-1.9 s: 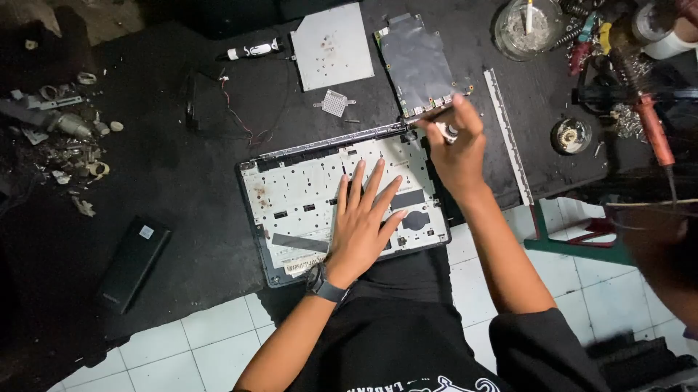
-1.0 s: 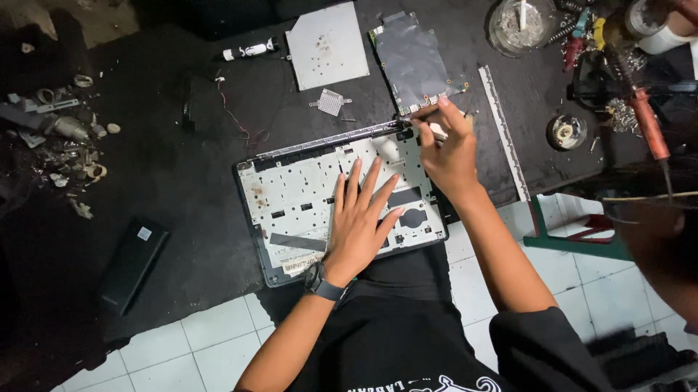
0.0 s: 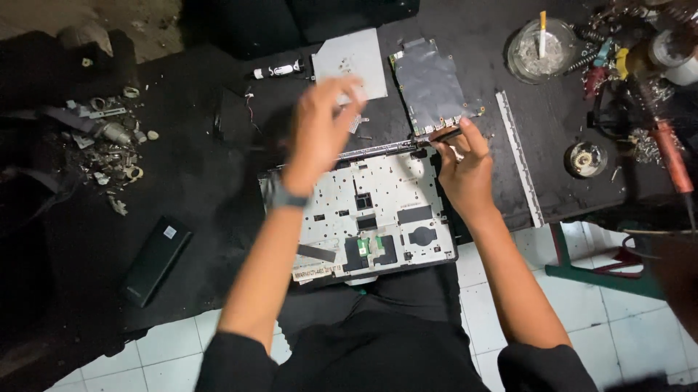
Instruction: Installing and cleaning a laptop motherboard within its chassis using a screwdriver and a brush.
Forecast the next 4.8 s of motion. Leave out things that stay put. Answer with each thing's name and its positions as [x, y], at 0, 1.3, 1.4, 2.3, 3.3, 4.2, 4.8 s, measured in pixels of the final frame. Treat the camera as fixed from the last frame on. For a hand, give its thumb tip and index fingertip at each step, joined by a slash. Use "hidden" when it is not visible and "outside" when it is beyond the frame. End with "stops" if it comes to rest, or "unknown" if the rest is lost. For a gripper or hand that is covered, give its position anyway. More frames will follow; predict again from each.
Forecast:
black precision screwdriver: [447, 134] [469, 136] [495, 151] [405, 273] [268, 151] [262, 166] [259, 163]
left hand: [364, 102]/[360, 104] [342, 118]/[348, 122] [334, 163]/[350, 162] [318, 254]/[334, 255] [317, 231]/[312, 214] stops
right hand: [446, 146]/[465, 123] [449, 137]/[497, 116] [453, 153]/[560, 136] [363, 267]/[372, 257] [268, 162]/[269, 121] [266, 174]/[249, 156] [262, 173]/[252, 143]

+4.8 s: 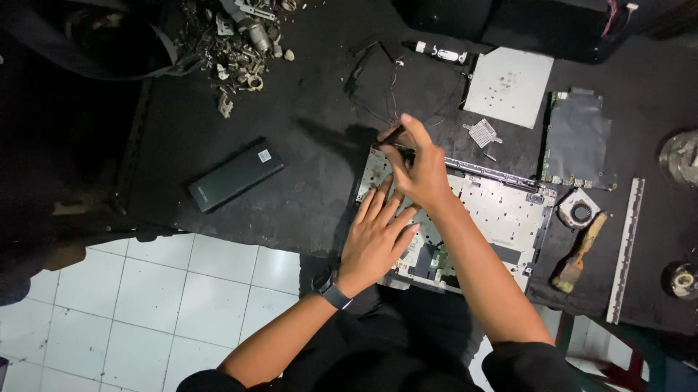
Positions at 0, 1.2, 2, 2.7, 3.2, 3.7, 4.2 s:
black precision screwdriver: [392, 135] [378, 141] [377, 131] [591, 263] [602, 153] [667, 143] [580, 213]
laptop motherboard with grey film backing: [577, 140] [577, 140] [577, 140] [577, 140] [573, 138] [576, 139] [543, 201]
left hand: [418, 225]/[418, 210] [418, 227]/[413, 216] [419, 228]/[416, 213] [425, 233]/[430, 207] [423, 235]/[434, 209] [422, 234]/[433, 209] [428, 240]/[432, 211]
right hand: [383, 145]/[401, 113] [381, 150]/[380, 127] [387, 147]/[382, 119] [584, 273]/[583, 250] [565, 157]/[603, 155] [596, 156]/[644, 164] [580, 220]/[584, 252]

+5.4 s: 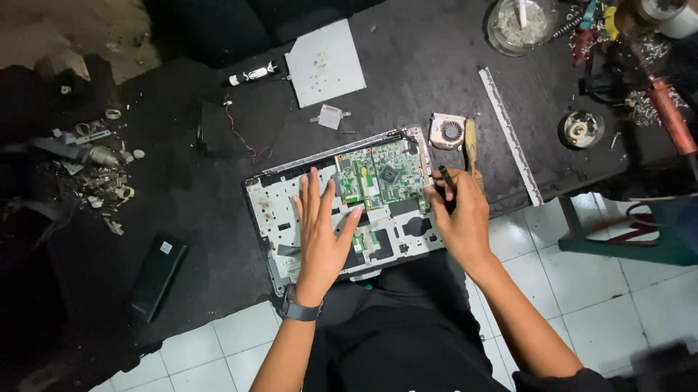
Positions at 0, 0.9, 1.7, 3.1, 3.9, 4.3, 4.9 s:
black precision screwdriver: [449, 183] [450, 170] [451, 160] [421, 134] [414, 134] [407, 137] [404, 157]
left hand: [360, 210]/[333, 180] [370, 219]/[339, 183] [365, 222]/[336, 186] [386, 137]/[390, 131] [391, 130]/[393, 128] [393, 130]/[394, 128] [400, 128]/[400, 128]
right hand: [426, 187]/[445, 199] [427, 185]/[441, 181] [428, 178]/[441, 178] [411, 139]/[411, 135] [413, 141]/[410, 138] [412, 149]/[410, 137] [424, 154]/[410, 144]

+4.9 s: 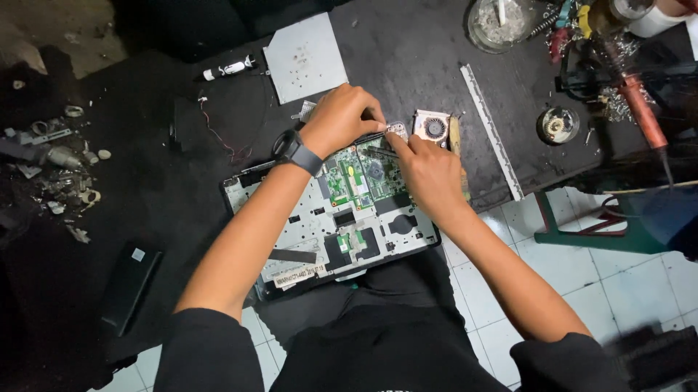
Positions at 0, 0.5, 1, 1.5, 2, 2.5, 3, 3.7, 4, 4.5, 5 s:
black precision screwdriver: [389, 154] [390, 157] [392, 161] [399, 149] [394, 131] [396, 127] [385, 142] [387, 158] [430, 128] [445, 147] [456, 170]
left hand: [384, 124]/[384, 124] [384, 125]/[385, 123] [386, 123]/[385, 122] [385, 123]/[385, 123] [380, 125]/[380, 122] [377, 125]/[381, 121] [385, 125]/[385, 123] [386, 124]/[385, 121] [370, 132]/[378, 120] [384, 159]/[384, 130] [404, 187]/[405, 145]
right hand: [408, 150]/[395, 140] [411, 152]/[398, 140] [413, 157]/[394, 138] [411, 160]/[396, 136] [396, 142]/[395, 131] [396, 139]/[395, 133] [401, 148]/[392, 136] [408, 161]/[392, 133] [416, 136]/[409, 116] [451, 126]/[417, 138] [463, 148]/[434, 157]

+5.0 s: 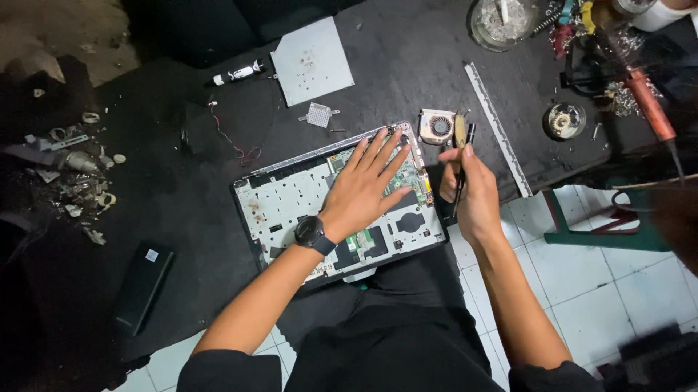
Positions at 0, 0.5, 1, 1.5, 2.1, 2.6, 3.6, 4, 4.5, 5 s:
black precision screwdriver: [462, 169] [467, 160] [478, 240] [487, 236] [499, 217] [444, 272] [422, 251] [471, 164] [442, 105] [427, 109]
left hand: [412, 187]/[412, 146] [403, 177]/[408, 151] [305, 96]/[303, 93] [308, 89]/[303, 88] [329, 185]/[343, 173] [333, 264]/[353, 260] [363, 238]/[384, 234] [395, 220]/[404, 206] [416, 209]/[406, 170] [415, 208]/[405, 171]
right hand: [469, 147]/[440, 157] [473, 150]/[478, 122] [475, 218]/[481, 189] [488, 221]/[503, 183] [490, 222]/[559, 176] [442, 286]/[535, 291] [405, 247]/[462, 266] [452, 156]/[556, 144] [425, 115]/[465, 78] [420, 120]/[443, 86]

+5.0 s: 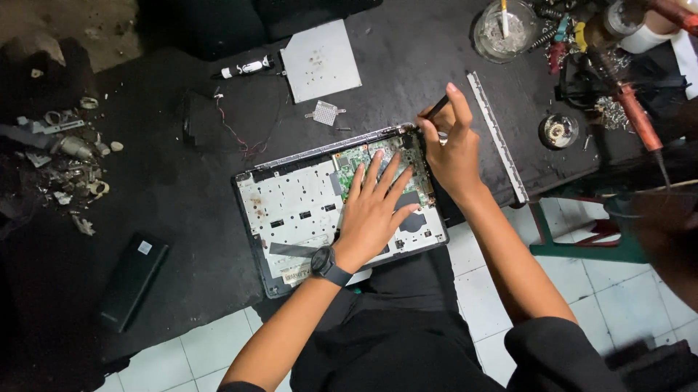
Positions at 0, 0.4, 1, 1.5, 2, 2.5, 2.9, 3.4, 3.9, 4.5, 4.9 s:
black precision screwdriver: [435, 109] [423, 119] [428, 111] [426, 116] [426, 120] [430, 117] [428, 120] [425, 123] [435, 115] [427, 243] [391, 270]
left hand: [420, 206]/[411, 169] [419, 204]/[411, 169] [419, 203]/[410, 170] [419, 203]/[412, 168] [421, 204]/[411, 173] [356, 118]/[357, 115] [301, 85]/[300, 80] [318, 81]/[313, 80] [327, 60]/[320, 62] [339, 234]/[356, 228] [317, 254]/[334, 256]
right hand: [426, 120]/[453, 86] [421, 128]/[433, 106] [417, 122]/[435, 87] [424, 129]/[440, 98] [425, 131]/[437, 105] [427, 126]/[444, 102] [426, 129]/[442, 107] [427, 136]/[441, 113] [429, 129]/[450, 98] [402, 232]/[495, 252] [370, 253]/[443, 293]

